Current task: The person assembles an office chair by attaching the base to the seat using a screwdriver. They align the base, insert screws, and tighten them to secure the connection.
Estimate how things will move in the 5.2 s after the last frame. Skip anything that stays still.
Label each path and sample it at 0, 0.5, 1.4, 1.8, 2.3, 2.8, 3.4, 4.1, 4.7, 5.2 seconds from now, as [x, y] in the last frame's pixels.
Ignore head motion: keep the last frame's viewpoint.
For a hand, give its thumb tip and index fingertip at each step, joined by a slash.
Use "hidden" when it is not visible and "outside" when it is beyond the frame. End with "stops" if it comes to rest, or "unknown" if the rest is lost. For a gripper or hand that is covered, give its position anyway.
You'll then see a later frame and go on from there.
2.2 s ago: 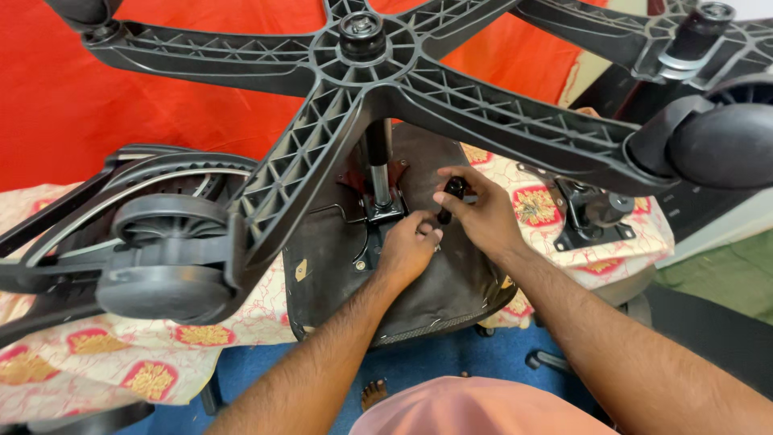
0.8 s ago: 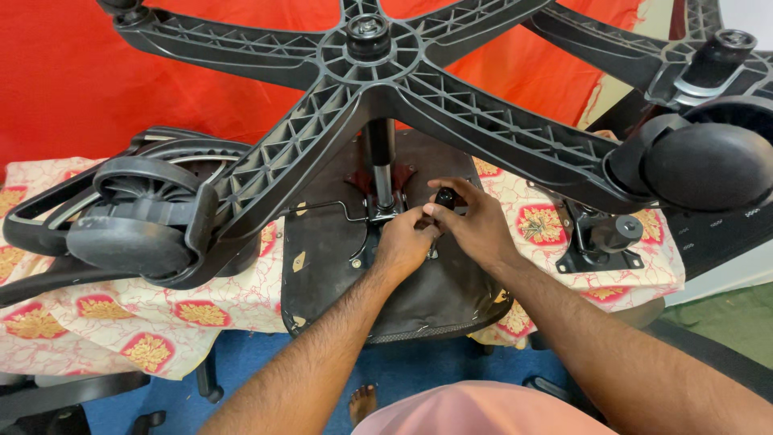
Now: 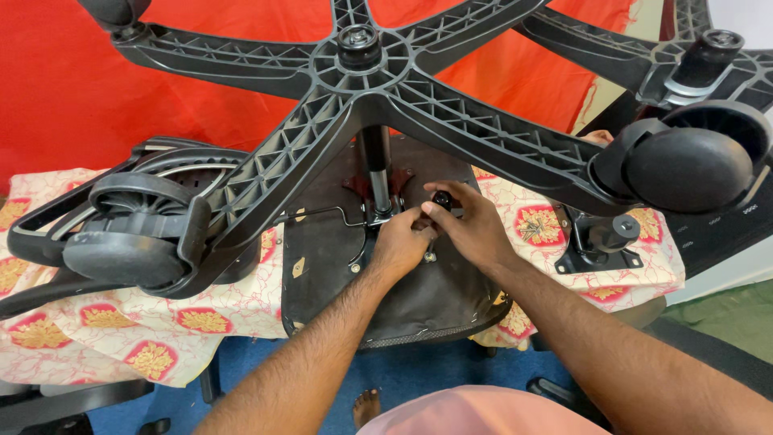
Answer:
left hand: [435, 229]/[432, 222] [439, 225]/[436, 197] [429, 215]/[425, 197] [431, 221]/[429, 201] [441, 223]/[424, 199] [439, 223]/[436, 197] [428, 215]/[414, 207] [437, 225]/[431, 205] [442, 221]/[430, 204] [435, 220]/[421, 207]
right hand: [427, 209]/[428, 189] [429, 212]/[447, 197] [427, 207]/[437, 193] [427, 214]/[433, 201] [434, 217]/[424, 202] stops

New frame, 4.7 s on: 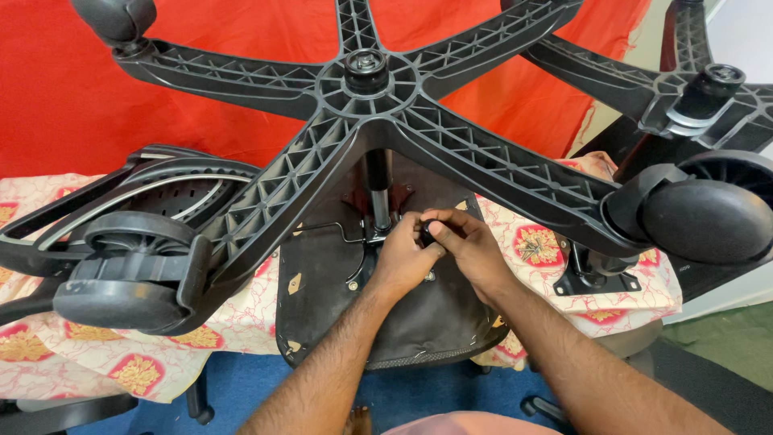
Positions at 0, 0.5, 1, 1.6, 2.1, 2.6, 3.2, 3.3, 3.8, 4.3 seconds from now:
left hand: [445, 245]/[432, 226] [437, 243]/[423, 229] [440, 246]/[432, 226] [436, 242]/[431, 221] [437, 241]/[424, 209] [442, 244]/[421, 206] [441, 245]/[418, 199] [438, 241]/[418, 200] [441, 244]/[426, 206] [442, 252]/[426, 216]

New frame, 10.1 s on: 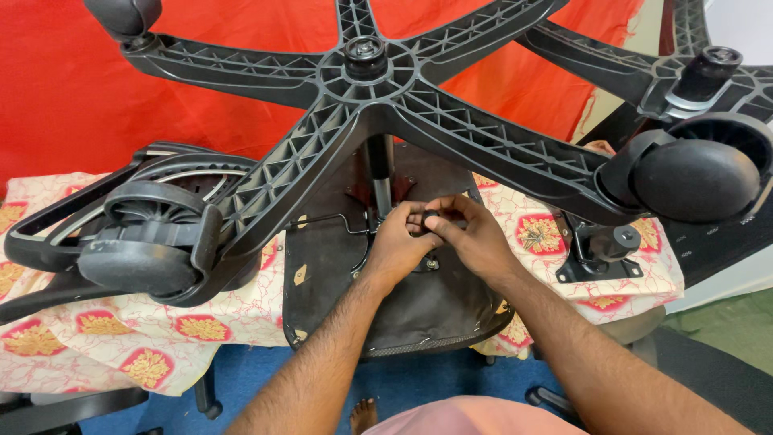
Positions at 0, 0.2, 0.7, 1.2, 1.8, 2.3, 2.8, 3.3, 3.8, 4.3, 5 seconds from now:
right hand: [432, 221]/[431, 211] [440, 209]/[429, 208] [439, 214]/[434, 206] [436, 218]/[438, 206] [433, 217]/[438, 207] [432, 216]/[440, 206] [437, 210]/[435, 202] [437, 212]/[425, 201] [441, 208]/[433, 201] [437, 214]/[435, 205] [442, 207]/[438, 199]

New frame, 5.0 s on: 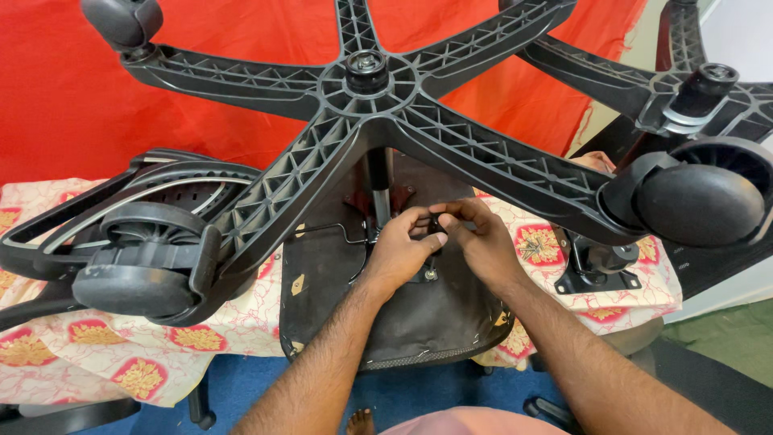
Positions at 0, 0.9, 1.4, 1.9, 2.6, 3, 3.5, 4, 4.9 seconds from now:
right hand: [442, 220]/[438, 211] [432, 227]/[439, 216] [432, 226]/[439, 211] [438, 223]/[439, 208] [432, 232]/[440, 220] stops

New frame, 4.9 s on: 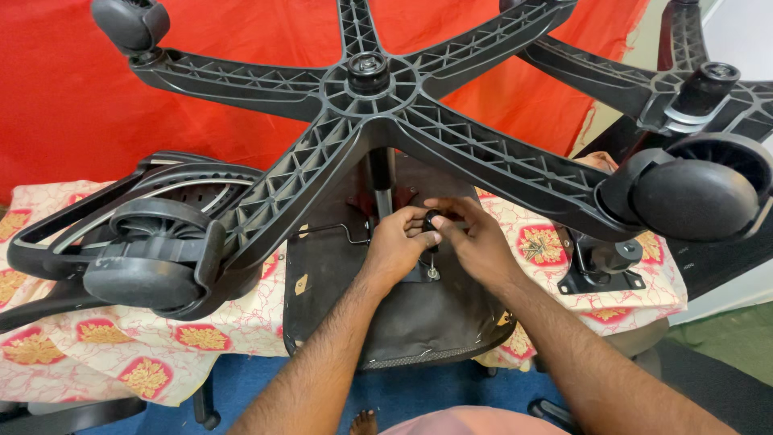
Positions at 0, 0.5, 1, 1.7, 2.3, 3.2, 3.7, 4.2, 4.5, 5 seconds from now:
black-handled screwdriver: [431, 228] [430, 224] [433, 227] [467, 240] [487, 248] [510, 301] [587, 300] [589, 258] stops
small silver screw: [432, 273] [433, 268] [431, 266] [434, 267] [447, 280] hidden hidden [555, 263] hidden hidden
left hand: [437, 237]/[433, 215] [438, 232]/[434, 211] [435, 236]/[429, 222] [424, 257]/[427, 240] [450, 282]/[443, 264] [459, 281]/[460, 279] [494, 274]/[497, 270] [545, 267]/[540, 263] [545, 262]/[541, 255] [553, 269]/[547, 265]
right hand: [435, 223]/[431, 207] [435, 220]/[430, 206] [432, 225]/[433, 209] [473, 233]/[473, 219] [506, 236]/[506, 226] [528, 305]/[543, 309] [567, 301]/[572, 310] [575, 266]/[556, 261] stops

